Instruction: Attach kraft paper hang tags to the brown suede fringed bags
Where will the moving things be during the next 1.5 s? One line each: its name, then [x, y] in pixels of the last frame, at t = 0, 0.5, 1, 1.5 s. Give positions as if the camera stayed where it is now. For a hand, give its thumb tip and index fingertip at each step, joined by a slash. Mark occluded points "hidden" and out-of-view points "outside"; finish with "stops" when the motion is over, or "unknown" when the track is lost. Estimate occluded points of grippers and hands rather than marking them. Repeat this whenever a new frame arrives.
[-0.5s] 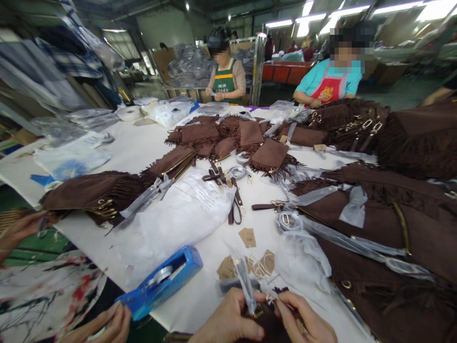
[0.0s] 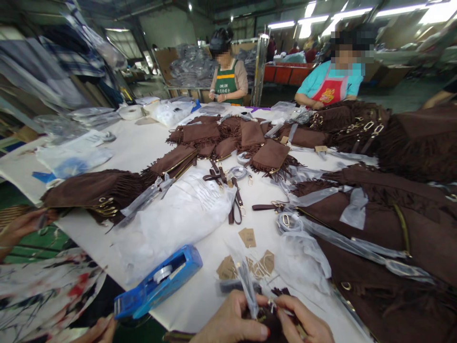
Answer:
brown suede fringed bag: [263, 331] [250, 336] [248, 338] [246, 337]
left hand: [271, 337]/[282, 309] [268, 310]/[271, 311] [263, 293]/[264, 304] [253, 285]/[255, 295]

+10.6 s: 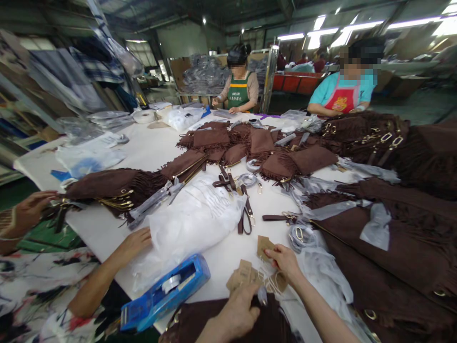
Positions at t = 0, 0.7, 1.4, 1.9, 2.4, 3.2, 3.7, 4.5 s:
brown suede fringed bag: [225, 324] [229, 329] [229, 329] [230, 335] [237, 335] outside stops
kraft paper hang tag: [265, 249] [282, 258] [322, 325] [313, 333] [318, 328] [315, 329] stops
right hand: [266, 249]/[269, 257] [289, 255]/[291, 267] [340, 320]/[340, 322] outside [292, 322]/[283, 331] [287, 335]/[282, 333] [285, 331]/[279, 330] [283, 331]/[279, 336]

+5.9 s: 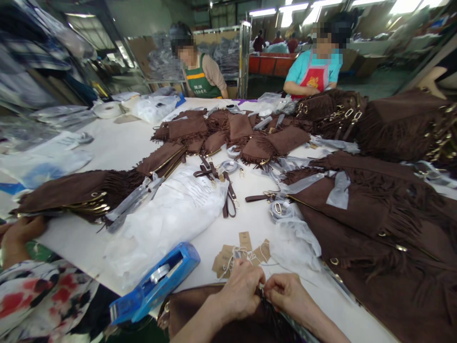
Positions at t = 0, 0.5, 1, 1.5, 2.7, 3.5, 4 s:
brown suede fringed bag: [230, 316] [230, 316] [228, 319] [227, 321] [226, 324] [228, 327] [229, 326]
kraft paper hang tag: [291, 281] [291, 280] [285, 286] [275, 288] stops
left hand: [255, 302]/[263, 290] [255, 300]/[262, 291] [248, 312]/[258, 304] [243, 318]/[257, 312] [252, 318]/[258, 309] [256, 305]/[259, 317] [255, 294]/[255, 299]
right hand: [269, 294]/[266, 299] [267, 292]/[266, 295] [265, 304]/[259, 301] [260, 306]/[259, 314] [262, 311]/[254, 297] [265, 319]/[257, 305] [265, 317]/[260, 299]

